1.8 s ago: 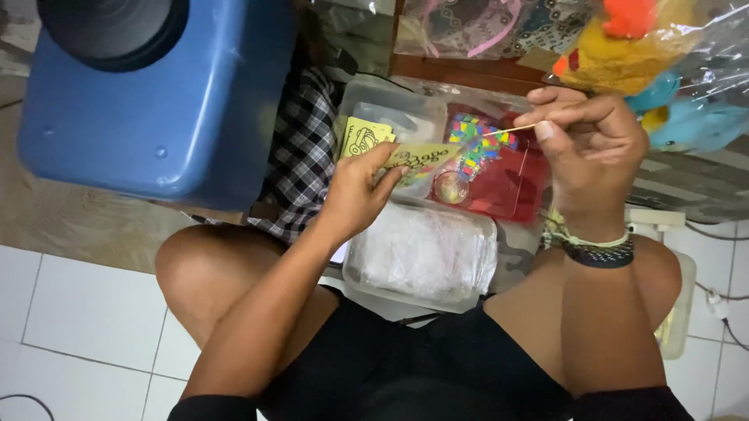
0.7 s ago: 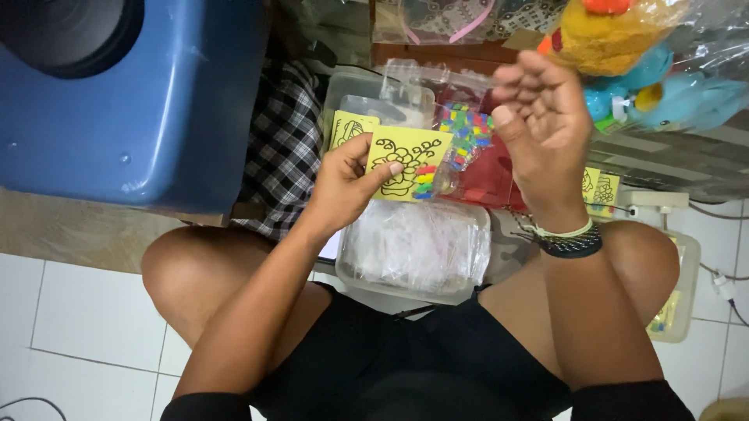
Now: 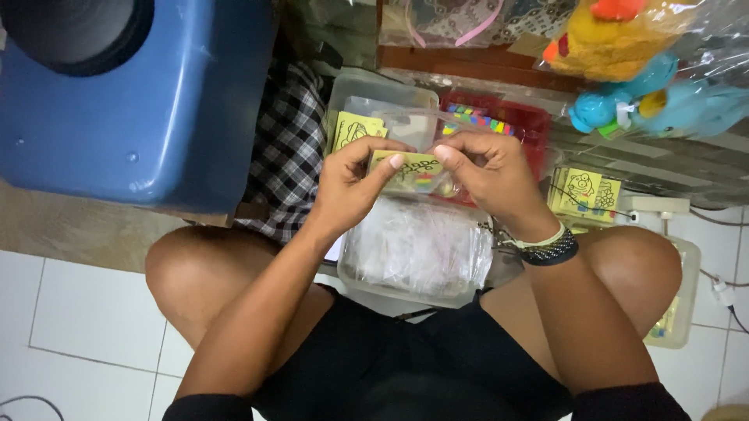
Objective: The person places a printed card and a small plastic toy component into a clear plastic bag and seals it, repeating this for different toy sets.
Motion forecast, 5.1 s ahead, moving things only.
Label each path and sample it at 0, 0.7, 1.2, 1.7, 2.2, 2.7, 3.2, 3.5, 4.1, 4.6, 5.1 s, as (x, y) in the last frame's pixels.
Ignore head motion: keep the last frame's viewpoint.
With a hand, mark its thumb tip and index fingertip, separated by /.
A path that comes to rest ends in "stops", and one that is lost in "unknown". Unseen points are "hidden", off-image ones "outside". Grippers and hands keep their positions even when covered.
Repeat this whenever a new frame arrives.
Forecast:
clear bag with yellow flower card and colored pieces: (412, 171) (407, 174) (401, 173) (412, 172) (426, 161) (611, 165) (686, 273) (638, 302) (638, 262) (687, 269) hidden
left hand: (400, 162)/(404, 150) (393, 164)/(397, 146) (383, 153)/(382, 142) (386, 163)/(383, 153) (395, 158)/(386, 155) (402, 214)/(411, 208) (383, 258)/(400, 229) (365, 256)/(381, 228) (384, 259)/(392, 233) (415, 246)/(413, 245) (402, 229)/(405, 219)
right hand: (439, 153)/(435, 162) (445, 138)/(469, 84) (434, 153)/(428, 139) (442, 139)/(444, 133) (442, 139)/(449, 128) (578, 128)/(582, 122) (708, 281)/(721, 278) (661, 307)/(666, 303) (607, 273)/(623, 267) (628, 276)/(625, 274) (513, 166)/(518, 150)

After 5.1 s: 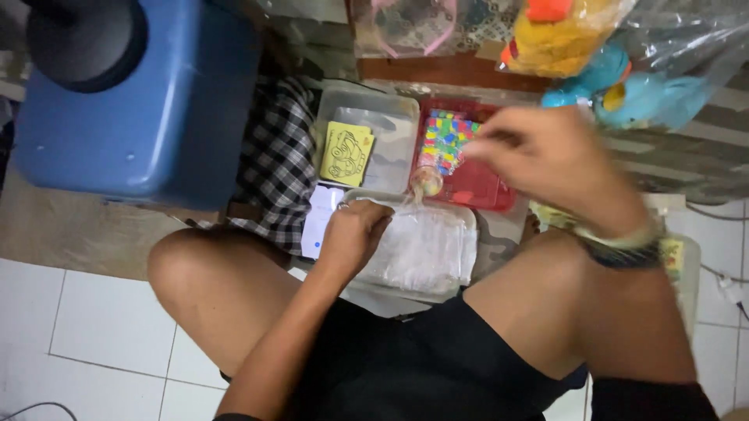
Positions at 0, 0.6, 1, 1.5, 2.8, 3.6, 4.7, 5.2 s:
small clear plastic bag: (400, 210) (369, 144) (390, 151) (375, 138) (376, 165) (314, 90) (358, 136) (398, 151)
yellow card with car drawing: (346, 153) (346, 153) (346, 153) (346, 153) (346, 153) (346, 153) (466, 64) (424, 90)
left hand: (385, 224)/(388, 215) (386, 166)/(351, 77) (382, 168)/(388, 148) (361, 163)/(359, 143) (358, 152)/(376, 144) (303, 118)/(302, 98) (346, 140)/(349, 130) (377, 155)/(380, 138)
right hand: (470, 155)/(476, 140) (399, 152)/(399, 148) (400, 133)/(403, 122) (401, 128)/(409, 100) (370, 176)/(386, 173) (365, 155)/(365, 139) (505, 78)/(506, 74) (466, 91)/(466, 76)

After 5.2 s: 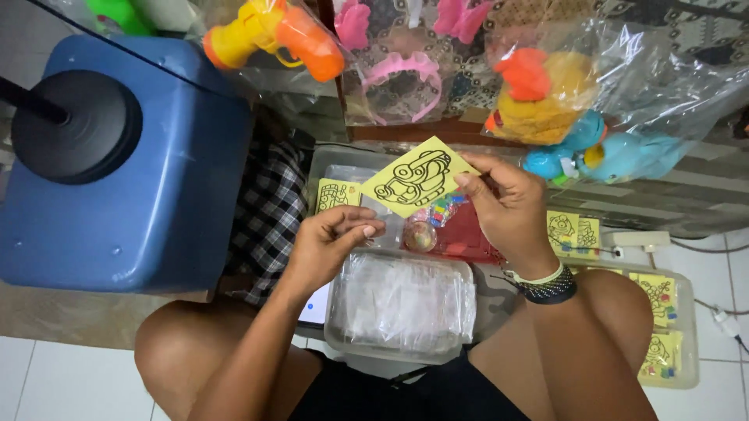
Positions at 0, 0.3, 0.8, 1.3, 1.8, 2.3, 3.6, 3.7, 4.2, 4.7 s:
small clear plastic bag: (392, 225) (394, 216) (383, 218) (377, 222) (377, 228) (386, 222) (346, 185) (346, 186) (368, 199) (387, 221)
yellow card with car drawing: (418, 178) (382, 203) (353, 229) (356, 233) (354, 242) (361, 233) (299, 223) (303, 223) (351, 228) (375, 237)
strip of small multicolored pieces: hidden hidden hidden hidden hidden hidden (444, 189) (447, 189) (457, 168) (433, 177)
left hand: (371, 230)/(374, 211) (370, 235)/(371, 216) (372, 238)/(370, 231) (371, 235)/(368, 232) (373, 237)/(371, 230) (369, 238)/(367, 231) (339, 215)/(337, 208) (339, 216)/(334, 209) (357, 229)/(352, 225) (371, 239)/(370, 232)
right hand: (458, 177)/(458, 163) (433, 185)/(426, 170) (418, 204)/(419, 177) (391, 253)/(384, 236) (391, 238)/(387, 213) (405, 206)/(401, 209) (451, 196)/(444, 188) (459, 183)/(447, 162) (462, 164)/(467, 139) (445, 172)/(446, 163)

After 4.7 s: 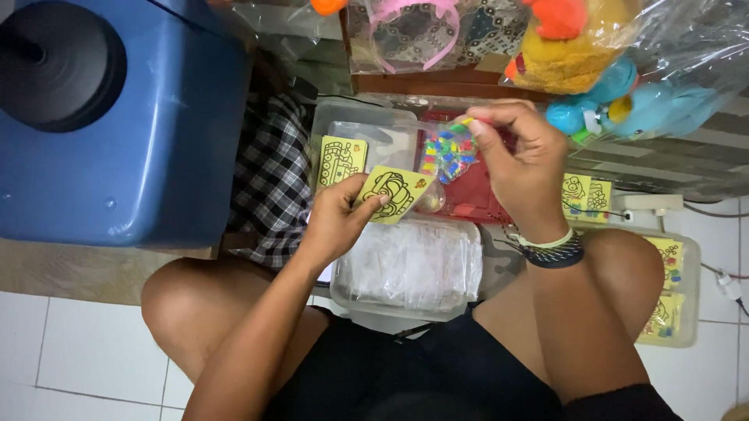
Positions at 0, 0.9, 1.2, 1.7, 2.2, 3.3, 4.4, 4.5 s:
small clear plastic bag: (401, 181) (396, 182) (371, 147) (354, 148) (349, 150) (399, 183) (386, 191) (388, 184)
yellow card with car drawing: (391, 194) (391, 191) (366, 170) (353, 173) (348, 175) (391, 203) (382, 198) (387, 196)
strip of small multicolored pieces: (455, 131) (413, 189) (377, 174) (363, 178) (357, 179) (396, 209) stops
left hand: (384, 201)/(383, 193) (381, 200)/(383, 187) (365, 180)/(360, 167) (354, 180)/(346, 171) (345, 181)/(341, 175) (382, 208)/(387, 161) (376, 204)/(372, 152) (388, 212)/(370, 147)
right hand: (469, 125)/(471, 115) (444, 156)/(439, 128) (445, 164)/(445, 161) (425, 214)/(423, 206) (428, 216)/(428, 216) (448, 140)/(460, 128) (411, 174)/(410, 176) (406, 171)/(408, 169)

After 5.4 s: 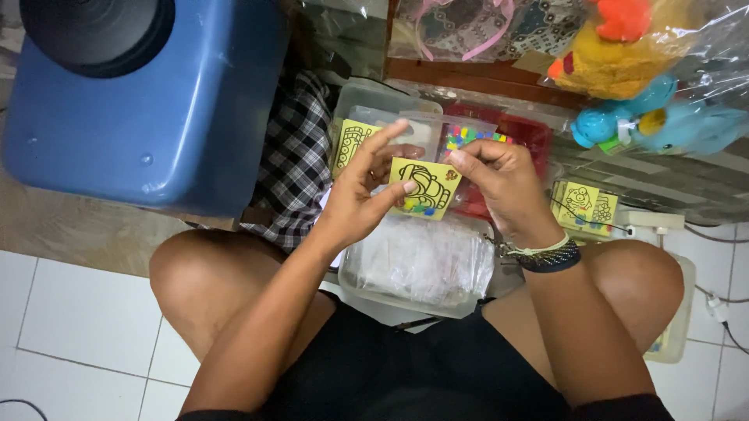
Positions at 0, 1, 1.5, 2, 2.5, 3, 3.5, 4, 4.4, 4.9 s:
small clear plastic bag: (427, 172) (404, 177) (408, 176) (412, 163) (428, 162) (636, 166) (606, 338) (595, 277) (596, 267) (636, 252)
yellow card with car drawing: (424, 188) (404, 178) (408, 176) (412, 163) (428, 162) (632, 168) (606, 338) (595, 277) (596, 267) (636, 252)
strip of small multicolored pieces: (423, 209) (398, 197) (403, 201) (415, 190) (447, 187) (675, 227) (586, 348) hidden hidden hidden
left hand: (412, 185)/(401, 122) (385, 159)/(387, 154) (387, 168)/(383, 162) (388, 159)/(380, 156) (398, 169)/(389, 171) (406, 232)/(415, 222) (388, 239)/(394, 225) (371, 247)/(384, 222) (396, 261)/(404, 239) (402, 249)/(424, 214)
right hand: (445, 156)/(445, 164) (439, 161)/(440, 156) (444, 150)/(444, 141) (439, 156)/(443, 152) (461, 147)/(464, 141) (718, 187)/(713, 176) (611, 349)/(611, 348) (594, 285)/(613, 281) (568, 274)/(594, 272) (691, 271)/(686, 269)

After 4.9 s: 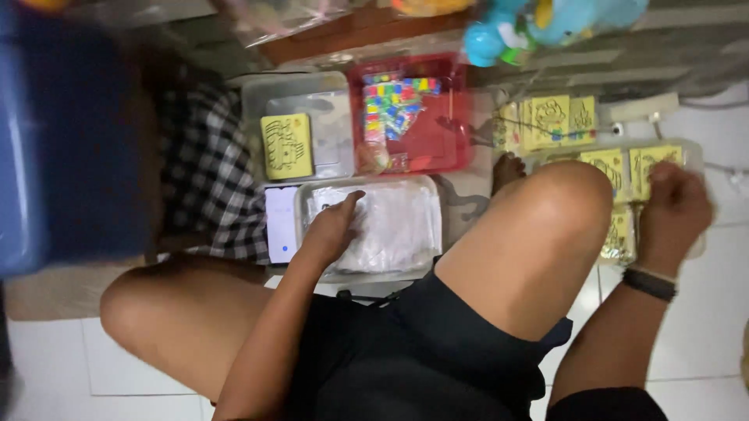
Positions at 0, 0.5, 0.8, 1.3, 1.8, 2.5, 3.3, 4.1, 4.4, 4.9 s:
small clear plastic bag: hidden hidden (328, 199) (295, 156) (291, 165) (298, 143) (287, 143) (284, 135) (281, 139) (291, 145)
left hand: (350, 237)/(361, 197) (345, 241)/(351, 228) (316, 220)/(319, 207) (277, 181)/(268, 145) (282, 174)/(279, 159) (282, 170)/(277, 153) (274, 168)/(264, 148) (274, 162)/(272, 156) (266, 159)/(268, 154) (280, 185)/(287, 168)
right hand: (666, 171)/(660, 171) (276, 179)/(264, 163) (340, 206)/(333, 185) (303, 130)/(303, 125) (294, 143)/(294, 110) (304, 113)/(311, 111) (292, 135)/(293, 130) (287, 113)/(309, 125) (277, 158)/(282, 147) (290, 140)/(303, 155)

